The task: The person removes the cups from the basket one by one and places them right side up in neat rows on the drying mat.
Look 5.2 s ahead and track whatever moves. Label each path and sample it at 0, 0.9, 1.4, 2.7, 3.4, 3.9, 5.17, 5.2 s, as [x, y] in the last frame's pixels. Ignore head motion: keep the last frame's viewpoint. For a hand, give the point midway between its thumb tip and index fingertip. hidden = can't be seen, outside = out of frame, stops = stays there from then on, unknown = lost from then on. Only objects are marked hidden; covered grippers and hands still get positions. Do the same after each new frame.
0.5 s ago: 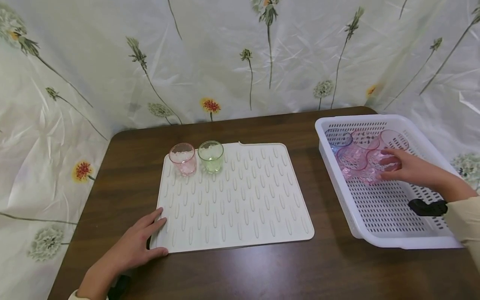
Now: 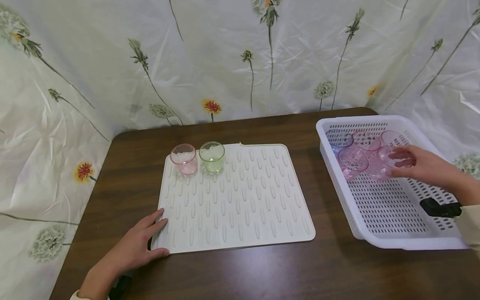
pink transparent cup: [382, 163] [398, 146] [395, 138] [359, 122] [329, 121] [309, 120] [271, 119] [271, 119]
right hand: [391, 161] [411, 141] [405, 129] [366, 115] [335, 115] [316, 115] [280, 113] [280, 113]

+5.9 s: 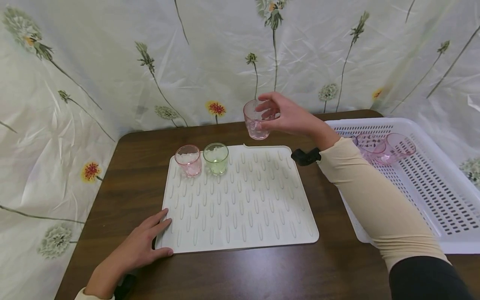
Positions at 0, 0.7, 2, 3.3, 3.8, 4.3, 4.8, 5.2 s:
pink transparent cup: [257, 120] [244, 124] [243, 139] [243, 151] [242, 154] stops
right hand: [267, 114] [254, 118] [253, 133] [251, 146] [251, 149] [251, 151] [252, 152] [255, 147]

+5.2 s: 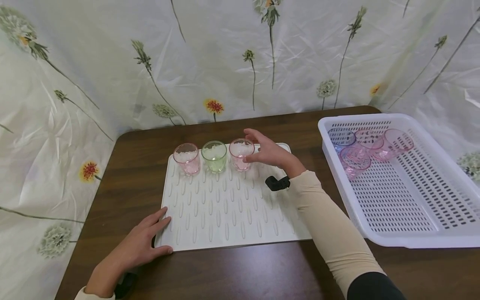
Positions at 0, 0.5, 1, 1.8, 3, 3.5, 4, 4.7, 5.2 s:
right hand: [253, 144] [248, 129] [252, 120] [306, 126] [359, 152] [361, 155] [356, 160] [355, 161] [360, 159]

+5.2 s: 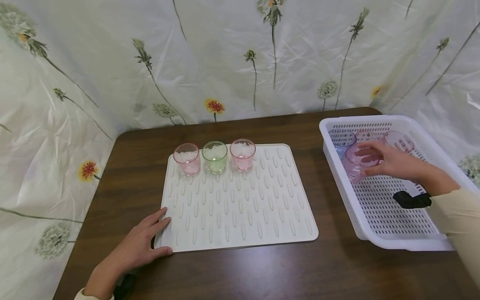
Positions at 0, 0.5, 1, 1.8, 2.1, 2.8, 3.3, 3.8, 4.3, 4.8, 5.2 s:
pink transparent cup: [358, 163] [366, 152] [378, 140] [368, 122] [361, 120] [336, 120] [316, 120] [298, 118] [282, 113] [272, 110] [271, 120]
right hand: [361, 160] [372, 148] [382, 136] [374, 118] [368, 116] [343, 116] [324, 116] [307, 113] [292, 109] [284, 105] [285, 116]

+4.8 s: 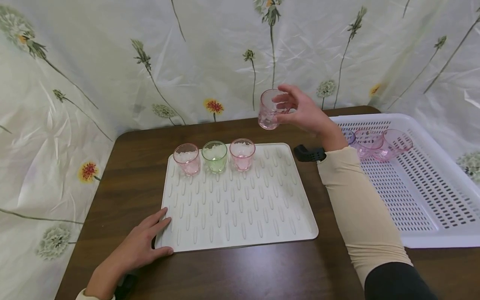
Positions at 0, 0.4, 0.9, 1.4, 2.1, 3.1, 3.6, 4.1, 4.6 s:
pink transparent cup: [271, 109] [271, 119] [272, 137] [272, 147] [271, 152] stops
right hand: [283, 104] [284, 115] [283, 134] [282, 144] [280, 148] [287, 136] [288, 120] [291, 107] [322, 100]

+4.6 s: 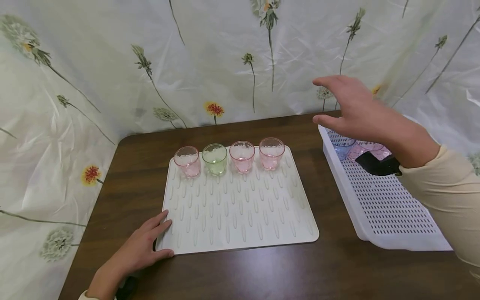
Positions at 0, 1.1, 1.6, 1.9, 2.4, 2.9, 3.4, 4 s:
pink transparent cup: [394, 146] [394, 146] [394, 146] [391, 146] [386, 147] [390, 154] stops
right hand: [320, 102] [375, 113] [396, 129] [398, 138] [391, 143] [396, 150] stops

